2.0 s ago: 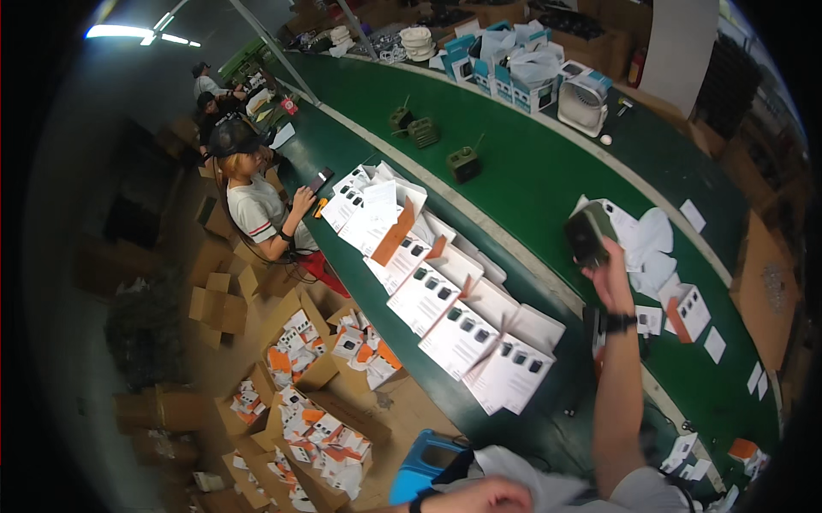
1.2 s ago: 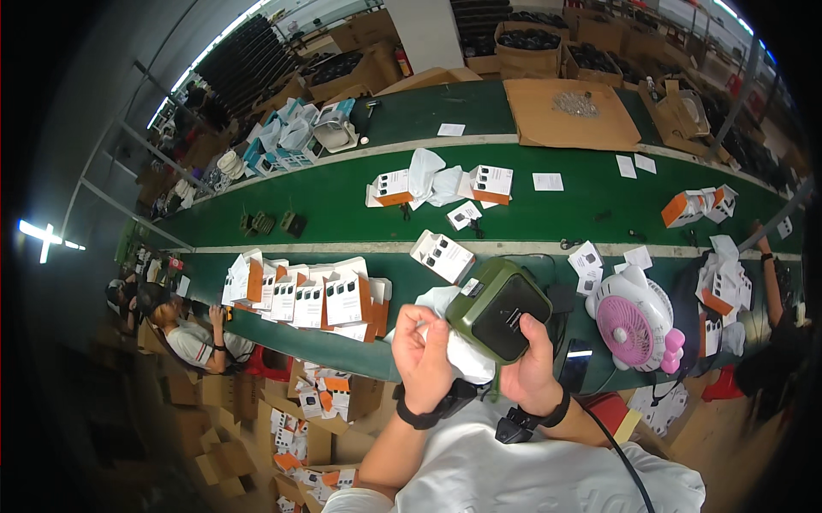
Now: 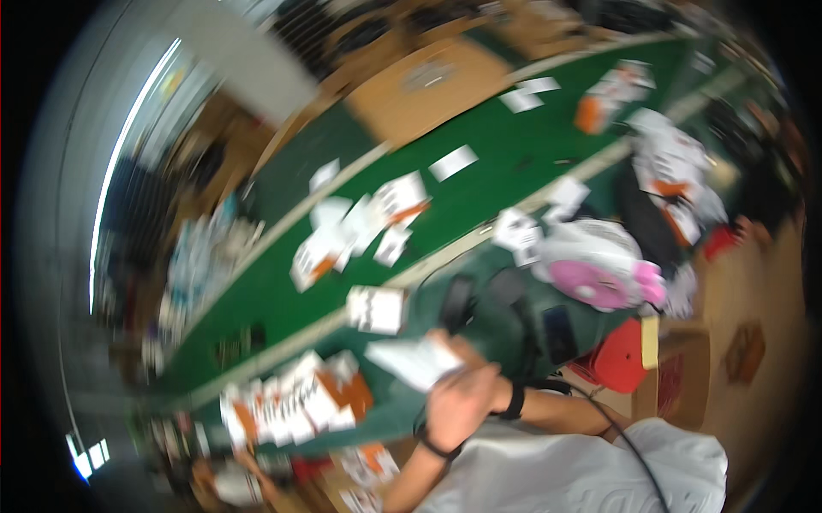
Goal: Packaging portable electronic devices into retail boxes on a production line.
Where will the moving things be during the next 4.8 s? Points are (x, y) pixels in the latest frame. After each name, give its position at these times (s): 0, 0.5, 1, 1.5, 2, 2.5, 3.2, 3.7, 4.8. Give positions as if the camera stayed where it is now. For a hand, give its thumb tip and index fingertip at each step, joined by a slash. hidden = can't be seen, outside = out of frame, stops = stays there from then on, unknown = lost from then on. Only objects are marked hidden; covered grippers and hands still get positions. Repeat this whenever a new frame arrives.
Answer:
olive green portable radio: (399, 309) (383, 269) (376, 284) hidden hidden hidden hidden hidden hidden
olive green portable radio: (253, 339) (253, 339) (253, 339) (253, 339) (253, 339) (253, 339) (253, 339) (253, 339) (356, 292)
white plastic sleeve bag: (414, 360) (386, 269) (374, 285) (411, 329) (377, 267) hidden hidden hidden hidden
white plastic sleeve bag: (330, 221) (330, 221) (330, 221) (330, 221) (330, 221) (330, 221) (375, 220) (368, 338) (383, 381)
white and orange retail box: (378, 309) (382, 319) (389, 320) (403, 324) (381, 272) (492, 149) stops
white and orange retail box: (402, 199) (402, 199) (402, 199) (402, 199) (429, 191) (409, 197) (370, 327) stops
left hand: (488, 382)/(489, 375) (386, 325)/(381, 328) (391, 329)/(389, 323) (408, 346)/(395, 326) (385, 278)/(378, 284) (389, 244)/(374, 232) (338, 328)/(333, 330) (307, 356)/(307, 357) (324, 392)/(334, 396)
right hand: (432, 372)/(433, 340) (411, 273)/(401, 258) (382, 293)/(379, 266) (394, 256)/(392, 245) (436, 205)/(446, 174) (397, 225)/(422, 177) (360, 247)/(362, 243) (358, 359)/(341, 326) (306, 313)/(309, 287)

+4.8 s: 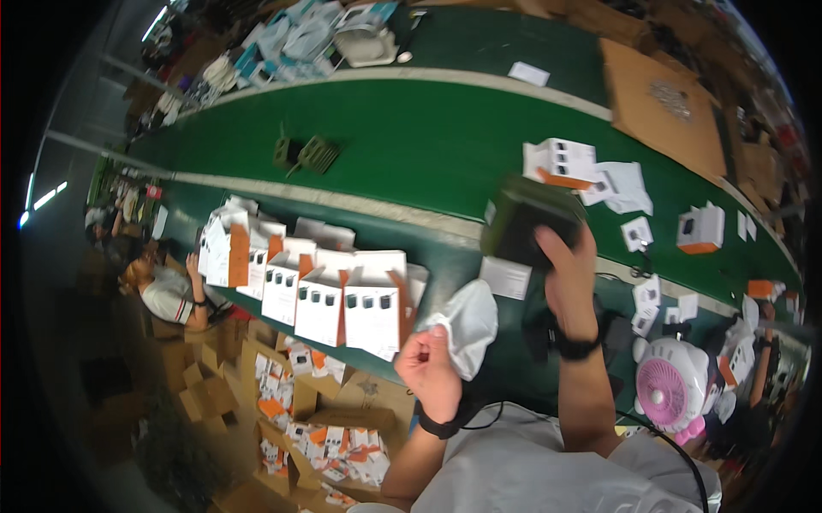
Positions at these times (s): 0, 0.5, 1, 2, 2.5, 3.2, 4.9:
olive green portable radio: (532, 223) (550, 347) (552, 325) hidden hidden hidden hidden
olive green portable radio: (319, 154) (319, 154) (319, 154) (319, 154) (319, 154) (319, 154) (572, 376)
white plastic sleeve bag: (465, 326) (576, 401) (595, 336) (578, 287) hidden hidden hidden
white plastic sleeve bag: (624, 187) (624, 187) (624, 187) (624, 187) (662, 198) (602, 202) (561, 409)
white and orange retail box: (506, 273) (506, 273) (506, 273) (533, 275) (487, 227) (521, 150) (521, 150)
left hand: (436, 325)/(445, 338) (546, 355)/(547, 358) (578, 342)/(571, 350) (523, 283)/(528, 277) (475, 222)/(475, 210) (637, 242)/(636, 212) (590, 350)/(581, 364)
right hand: (537, 230)/(546, 194) (564, 386)/(591, 348) (568, 330)/(573, 315) (554, 296)/(558, 272) (667, 193)/(672, 193) (627, 254)/(625, 247) (575, 400)/(614, 367)

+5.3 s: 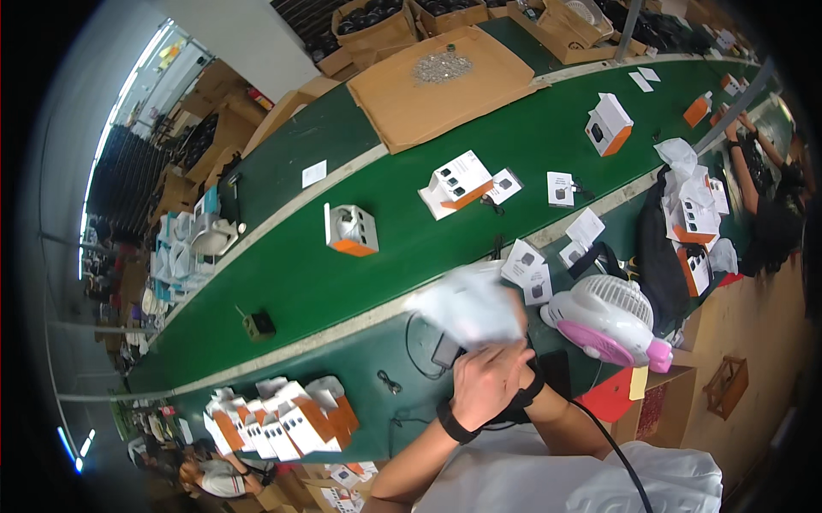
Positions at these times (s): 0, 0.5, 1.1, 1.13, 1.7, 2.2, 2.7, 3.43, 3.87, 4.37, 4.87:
olive green portable radio: (478, 312) (556, 261) hidden hidden hidden hidden hidden hidden hidden hidden hidden
olive green portable radio: (258, 324) (258, 324) (258, 324) (258, 324) (258, 324) (258, 324) (258, 324) (258, 324) (258, 324) (305, 303) (512, 386)
white plastic sleeve bag: (465, 308) (555, 261) (430, 270) (428, 277) hidden hidden hidden hidden hidden hidden hidden
white and orange retail box: (460, 181) (468, 192) (420, 261) (425, 262) (420, 221) (453, 210) stops
white and orange retail box: (695, 215) (695, 215) (695, 215) (695, 215) (695, 215) (696, 221) (676, 221) (465, 418) (393, 425) (399, 421) (405, 385)
left hand: (512, 350)/(509, 344) (462, 209)/(457, 209) (412, 296)/(408, 280) (417, 296)/(410, 279) (413, 248)/(400, 225) (425, 384)/(416, 367) (424, 433)/(422, 427) (452, 463)/(416, 438) (390, 445)/(389, 439) (398, 434)/(396, 426) (392, 413)/(385, 413)
right hand: (475, 325)/(484, 299) (542, 292)/(548, 261) (436, 272)/(433, 243) (435, 276)/(431, 248) (522, 485)/(512, 475) (712, 240)/(721, 238) (672, 229)/(690, 229) (489, 457)/(505, 404) (317, 332)/(321, 327) (299, 322)/(307, 294) (556, 419)/(530, 370)

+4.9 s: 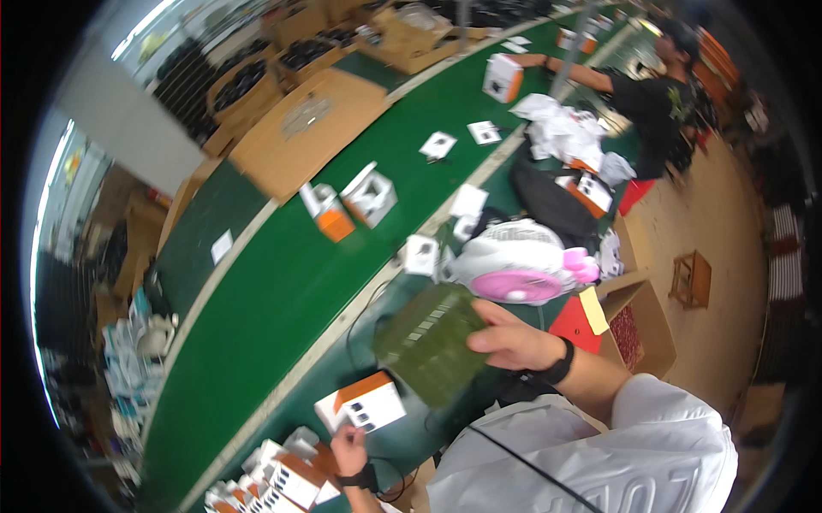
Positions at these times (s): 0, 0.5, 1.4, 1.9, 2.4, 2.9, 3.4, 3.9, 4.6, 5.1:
olive green portable radio: (433, 344) (656, 208) (603, 178) (563, 416) (569, 446) (562, 491) (438, 490) (425, 436) (409, 428) hidden
white plastic sleeve bag: (565, 135) (565, 135) (587, 134) (484, 334) (386, 439) (435, 456) (406, 450) (416, 440) (412, 419) (394, 410)
white and orange retail box: (365, 404) (346, 404) (346, 404) (346, 404) (346, 404) (346, 404) (346, 404) (346, 404) (361, 384) (378, 400)
left hand: (364, 434)/(358, 436) (410, 369)/(401, 361) (432, 405)/(427, 402) (481, 376)/(484, 369) (403, 492)/(368, 478) (429, 510)/(429, 500) (395, 473)/(390, 465) (480, 493)/(479, 492) (378, 420)/(372, 409) (391, 425)/(383, 416)
right hand: (471, 344)/(431, 315) (662, 211)/(655, 205) (607, 197)/(602, 163) (581, 413)/(564, 393) (604, 442)/(541, 403) (601, 471)/(520, 452) (454, 502)/(448, 455) (418, 441)/(413, 393) (410, 427)/(383, 408) (402, 414)/(382, 398)

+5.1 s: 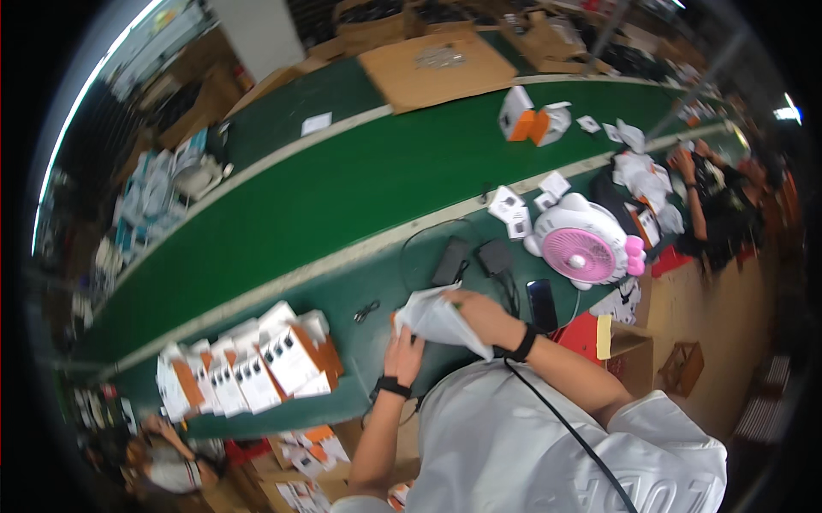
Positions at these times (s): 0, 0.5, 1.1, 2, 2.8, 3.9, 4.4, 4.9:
white plastic sleeve bag: (441, 321) (406, 322) (432, 343) (412, 313) (424, 145) stops
crumpled white plastic bags: hidden (644, 179) (644, 179) (644, 179) (644, 179) (662, 154) (660, 163) (645, 166)
white and orange retail box: (414, 315) (389, 305) (427, 323) (400, 300) (418, 147) stops
white and orange retail box: (661, 175) (661, 175) (661, 175) (661, 175) (661, 175) (662, 178) (654, 183) (646, 147)
left hand: (419, 344)/(415, 331) (394, 350)/(388, 335) (424, 344)/(418, 323) (384, 326)/(391, 317) (400, 202)/(390, 176) (432, 287)/(406, 269) (434, 313)/(418, 286) (412, 309)/(375, 298)
right hand: (453, 323)/(442, 299) (399, 312)/(404, 299) (431, 350)/(417, 320) (721, 315)/(683, 279) (680, 212)/(679, 217) (664, 170)/(662, 171) (665, 173)/(659, 185) (650, 170)/(652, 160)

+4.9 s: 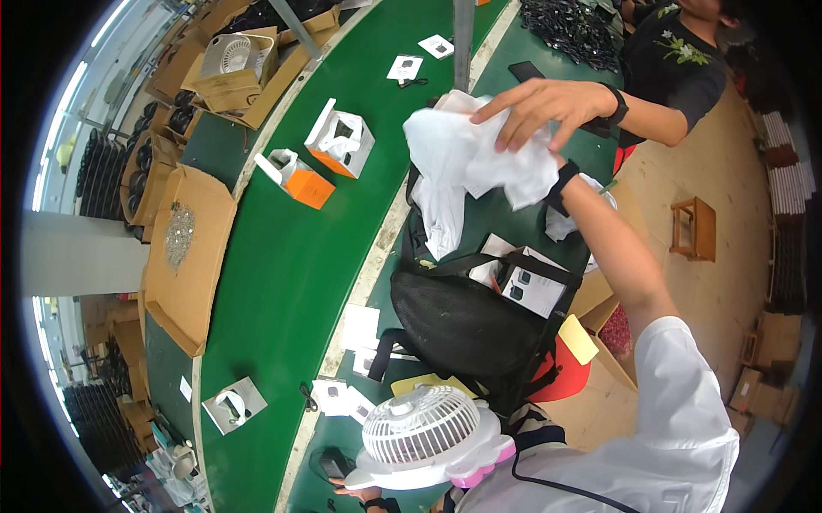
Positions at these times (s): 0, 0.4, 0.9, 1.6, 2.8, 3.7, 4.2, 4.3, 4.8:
crumpled white plastic bags: (482, 151) (433, 182) (429, 186) (511, 79) outside outside outside outside outside
white and orange retail box: (462, 108) (455, 130) (440, 138) (515, 142) outside outside outside outside outside
left hand: (360, 469)/(330, 483) (364, 469)/(326, 480) (378, 472)/(328, 480) (379, 460)/(329, 472) outside outside outside outside outside
right hand: (494, 152)/(492, 114) (464, 184)/(468, 122) (438, 188)/(442, 140) (523, 105)/(523, 87) outside outside outside outside/(378, 511) outside

